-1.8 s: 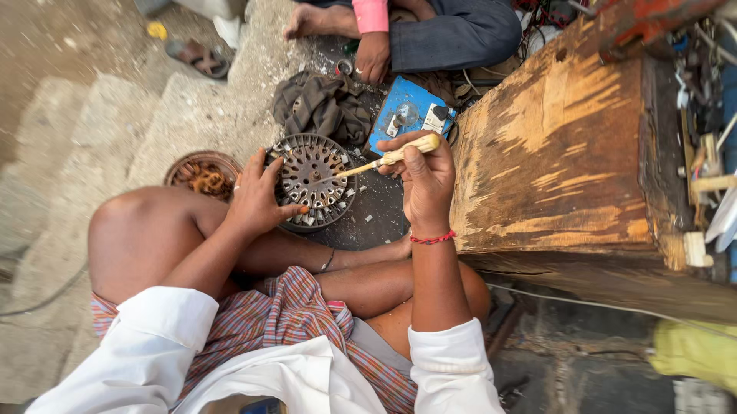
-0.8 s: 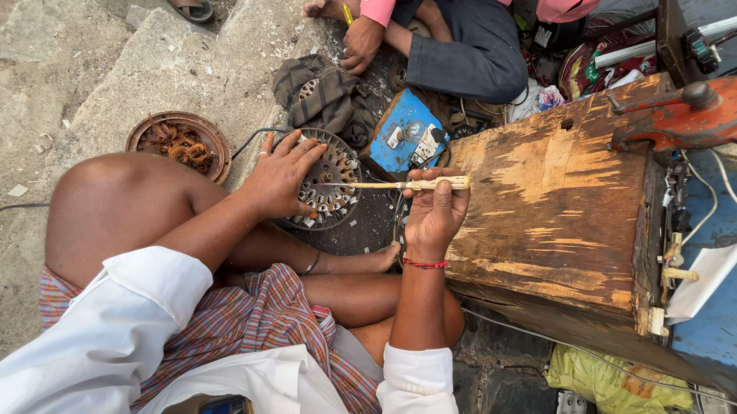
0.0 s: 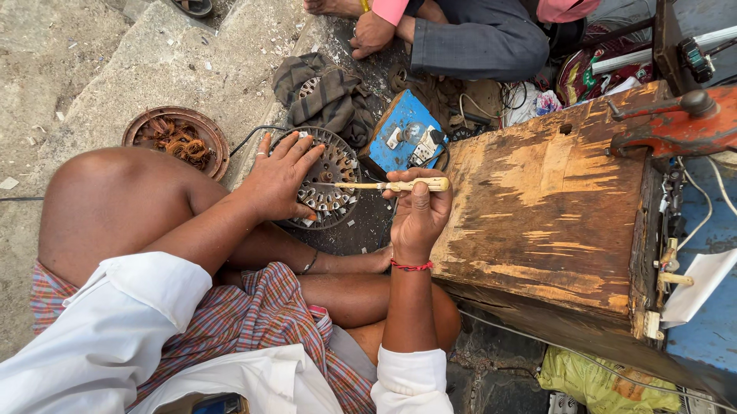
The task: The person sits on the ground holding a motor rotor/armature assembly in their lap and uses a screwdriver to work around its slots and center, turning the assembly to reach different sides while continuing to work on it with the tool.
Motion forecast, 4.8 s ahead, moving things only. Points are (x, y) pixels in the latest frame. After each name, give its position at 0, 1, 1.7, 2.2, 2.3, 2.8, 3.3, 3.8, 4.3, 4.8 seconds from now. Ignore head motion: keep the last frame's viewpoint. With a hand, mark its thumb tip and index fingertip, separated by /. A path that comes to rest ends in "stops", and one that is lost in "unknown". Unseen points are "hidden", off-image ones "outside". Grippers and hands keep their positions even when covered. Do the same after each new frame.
cream-handled screwdriver: (389, 185) (410, 190) (410, 189) (406, 186) (403, 186) (397, 186) (383, 188) (415, 192) (407, 188) (401, 190)
left hand: (308, 220)/(320, 145) (310, 220)/(318, 141) (312, 220)/(330, 149) (311, 222)/(333, 152) (311, 223)/(333, 153) stops
right hand: (424, 185)/(418, 176) (460, 189)/(455, 182) (459, 189)/(454, 180) (455, 184)/(451, 179) (452, 182)/(449, 179) (434, 179)/(432, 175) (386, 184)/(381, 176) (419, 187)/(410, 184) (409, 182)/(400, 181) (391, 185)/(383, 182)

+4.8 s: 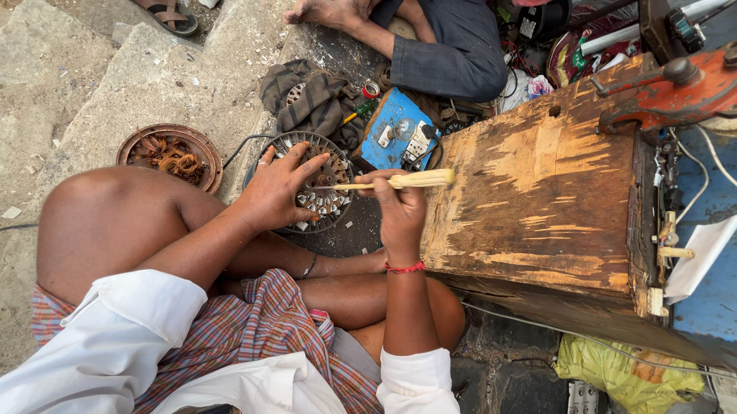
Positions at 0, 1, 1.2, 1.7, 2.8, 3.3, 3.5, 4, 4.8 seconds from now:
cream-handled screwdriver: (389, 183) (366, 199) (375, 193) (397, 187) (388, 181) (363, 189) (360, 191) (396, 194) (398, 187)
right hand: (379, 178)/(371, 176) (354, 196)/(352, 192) (363, 192)/(359, 187) (392, 182)/(383, 180) (380, 177)/(372, 176) (351, 185)/(346, 184) (344, 189)/(340, 186) (386, 191)/(379, 187) (396, 184)/(388, 182)

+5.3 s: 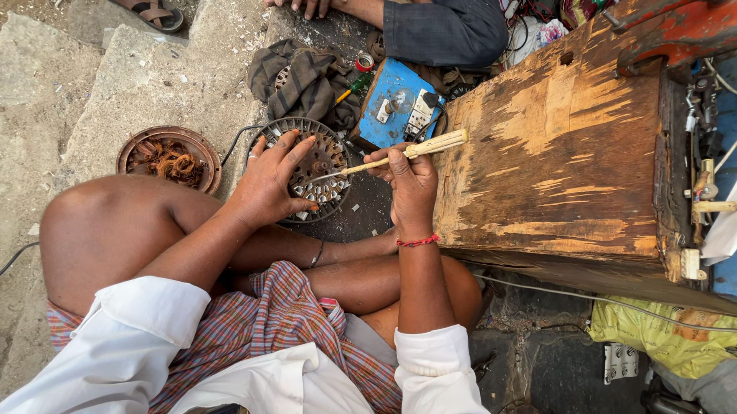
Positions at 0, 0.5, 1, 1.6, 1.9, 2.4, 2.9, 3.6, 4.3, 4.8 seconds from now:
cream-handled screwdriver: (397, 158) (381, 157) (399, 161) (391, 162) (376, 159) (379, 167) (363, 167) (357, 168) (392, 164) (384, 163)
right hand: (396, 151)/(389, 153) (365, 156)/(360, 158) (391, 157)/(384, 157) (376, 164)/(371, 161) (353, 165)/(352, 163) (360, 172)/(361, 169) (344, 171)/(342, 169) (334, 173)/(331, 171) (374, 168)/(369, 164) (363, 164)/(359, 164)

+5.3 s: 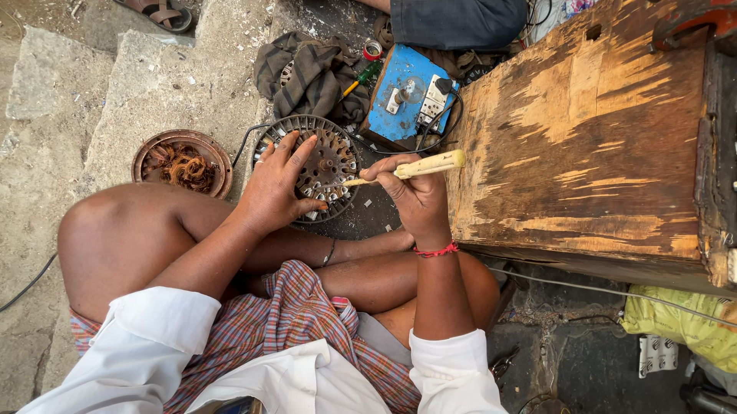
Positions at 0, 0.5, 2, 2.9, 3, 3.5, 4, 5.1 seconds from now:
cream-handled screwdriver: (400, 171) (403, 165) (390, 173) (395, 171) (399, 172) (400, 183) (375, 199) (384, 181)
right hand: (381, 176)/(379, 173) (386, 168)/(384, 163) (373, 173)/(371, 170) (379, 173)/(379, 167) (381, 176)/(381, 170) (380, 187)/(380, 181) (347, 206)/(346, 198) (366, 184)/(362, 178)

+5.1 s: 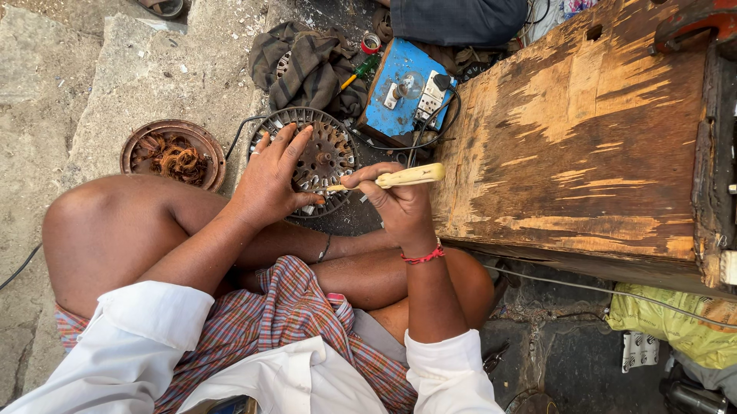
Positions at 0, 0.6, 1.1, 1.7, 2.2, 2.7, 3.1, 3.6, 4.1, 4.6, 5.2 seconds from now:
cream-handled screwdriver: (382, 181) (402, 174) (391, 177) (351, 183) (384, 134) (355, 137) (367, 136) (387, 149) (391, 145) (385, 147) (380, 149)
round slotted metal armature: (318, 162) (318, 162) (317, 163) (316, 165) (323, 164) (324, 164) (332, 164) (337, 158) (337, 158) (329, 158) (325, 156)
left hand: (319, 206)/(308, 124) (319, 207)/(308, 125) (316, 207)/(309, 127) (322, 205)/(308, 127) (318, 207)/(316, 131) (320, 208)/(320, 133) (319, 213)/(327, 139) (318, 200)/(302, 113) (305, 175)/(296, 145) (295, 169)/(288, 140) (290, 167)/(285, 141)
right hand: (365, 184)/(361, 178) (384, 176)/(383, 170) (371, 178)/(369, 172) (332, 184)/(328, 182) (372, 143)/(374, 137) (333, 143)/(341, 134) (345, 140)/(351, 136) (372, 135)/(372, 137) (372, 137)/(374, 138) (365, 140)/(367, 141) (361, 139)/(364, 139)

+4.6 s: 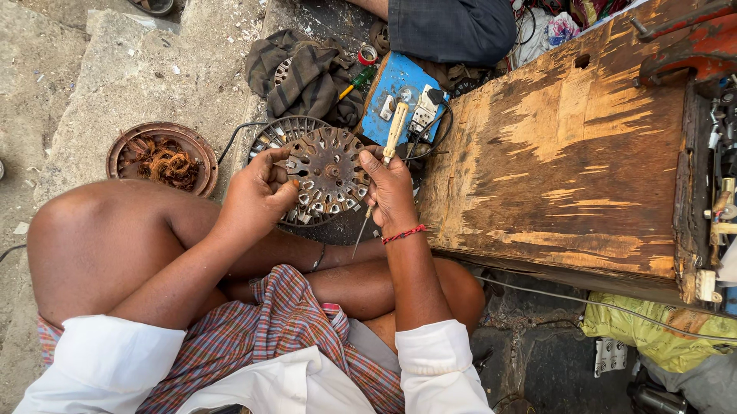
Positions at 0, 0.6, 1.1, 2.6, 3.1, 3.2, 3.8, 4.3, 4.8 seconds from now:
cream-handled screwdriver: (385, 162) (380, 164) (386, 164) (372, 167) (392, 167) (393, 168) (400, 171) (390, 170) (380, 175)
round slotted metal armature: (329, 171) (325, 169) (330, 165) (328, 172) (340, 173) (342, 173) (348, 172) (337, 174) (324, 181)
left hand: (296, 182)/(290, 152) (291, 179)/(286, 152) (289, 167)/(296, 159) (292, 175)/(296, 174) (295, 176)/(296, 176) (291, 176)/(292, 171) (229, 129)/(235, 118) (303, 177)/(310, 164) (301, 189)/(304, 170)
right hand: (366, 155)/(367, 155) (362, 154)/(363, 153) (366, 154)/(368, 155) (361, 161)/(358, 167) (375, 165)/(373, 164) (376, 165)/(377, 164) (384, 164)/(385, 160) (372, 164)/(378, 162) (358, 170)/(362, 159)

